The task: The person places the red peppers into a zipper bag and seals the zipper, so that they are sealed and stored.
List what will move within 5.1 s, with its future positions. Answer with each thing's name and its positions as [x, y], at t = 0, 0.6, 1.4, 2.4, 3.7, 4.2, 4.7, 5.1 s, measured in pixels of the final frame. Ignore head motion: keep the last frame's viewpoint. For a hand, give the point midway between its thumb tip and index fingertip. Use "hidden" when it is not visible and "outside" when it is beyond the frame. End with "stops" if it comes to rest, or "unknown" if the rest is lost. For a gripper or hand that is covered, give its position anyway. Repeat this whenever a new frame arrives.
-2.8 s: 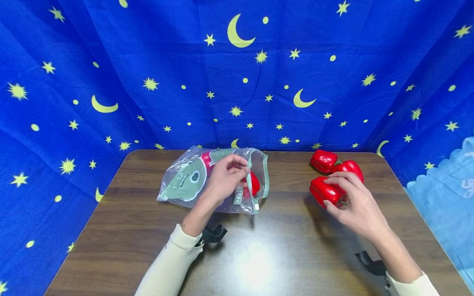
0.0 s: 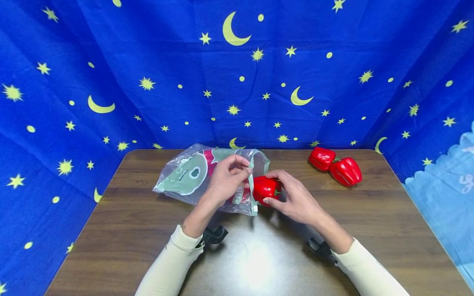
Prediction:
red bell pepper: [265, 189] [260, 189] [254, 191] [246, 193] stops
right hand: [264, 188] [254, 189] [254, 188] [255, 189] [314, 161] [335, 159] [342, 163] [344, 165]

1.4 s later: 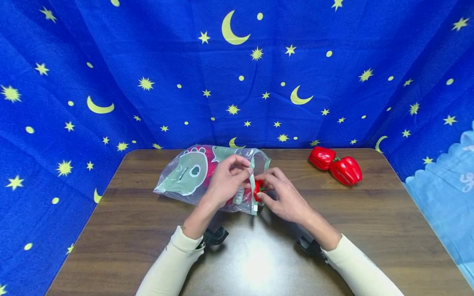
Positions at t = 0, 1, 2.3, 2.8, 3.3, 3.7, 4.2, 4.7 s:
right hand: [254, 188] [255, 188] [314, 160] [336, 158] [342, 162] [344, 164] [348, 164] [348, 160]

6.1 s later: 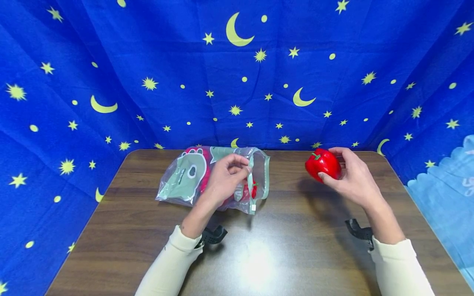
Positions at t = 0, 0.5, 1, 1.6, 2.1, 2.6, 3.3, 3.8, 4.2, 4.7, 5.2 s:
red bell pepper: [323, 165] [312, 169] [298, 173] [280, 175] [268, 172] [261, 170] [256, 168] hidden hidden hidden hidden
right hand: [324, 163] [311, 167] [297, 171] [279, 172] [266, 168] [261, 170] [258, 168] [255, 171] [269, 166] [288, 157] [305, 152]

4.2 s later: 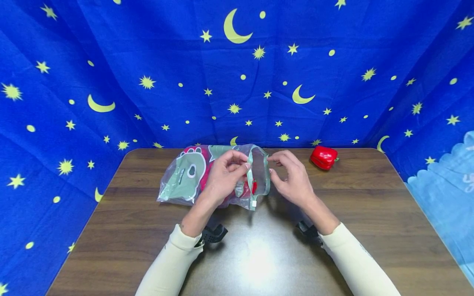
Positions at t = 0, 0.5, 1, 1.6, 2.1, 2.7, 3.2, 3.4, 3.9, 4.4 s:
right hand: [268, 165] [287, 156] [305, 150] [319, 150] [324, 155] [325, 157] [325, 158] [325, 158] [325, 158] [322, 155]

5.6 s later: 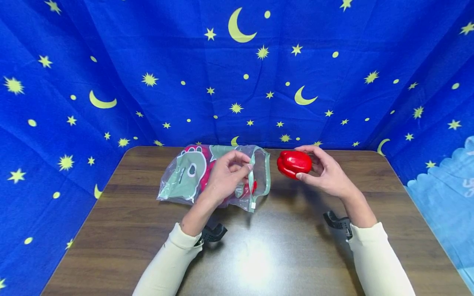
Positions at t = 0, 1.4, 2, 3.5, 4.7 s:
red bell pepper: [295, 164] [264, 170] [259, 169] [247, 166] [247, 166]
right hand: [295, 164] [260, 170] [259, 171] [267, 172] [282, 190]

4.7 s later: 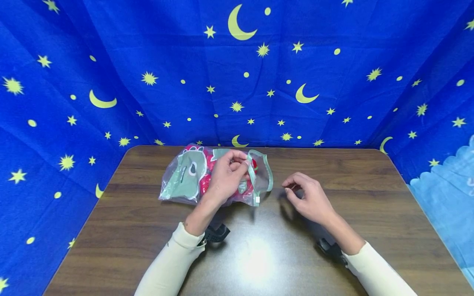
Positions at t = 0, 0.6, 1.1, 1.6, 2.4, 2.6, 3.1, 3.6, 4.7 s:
left hand: [247, 161] [249, 164] [249, 165] [250, 166] [260, 183] [266, 199] [275, 216] [269, 202] [261, 194]
right hand: [284, 189] [266, 204] [256, 205] [257, 207] [263, 202] [266, 199] stops

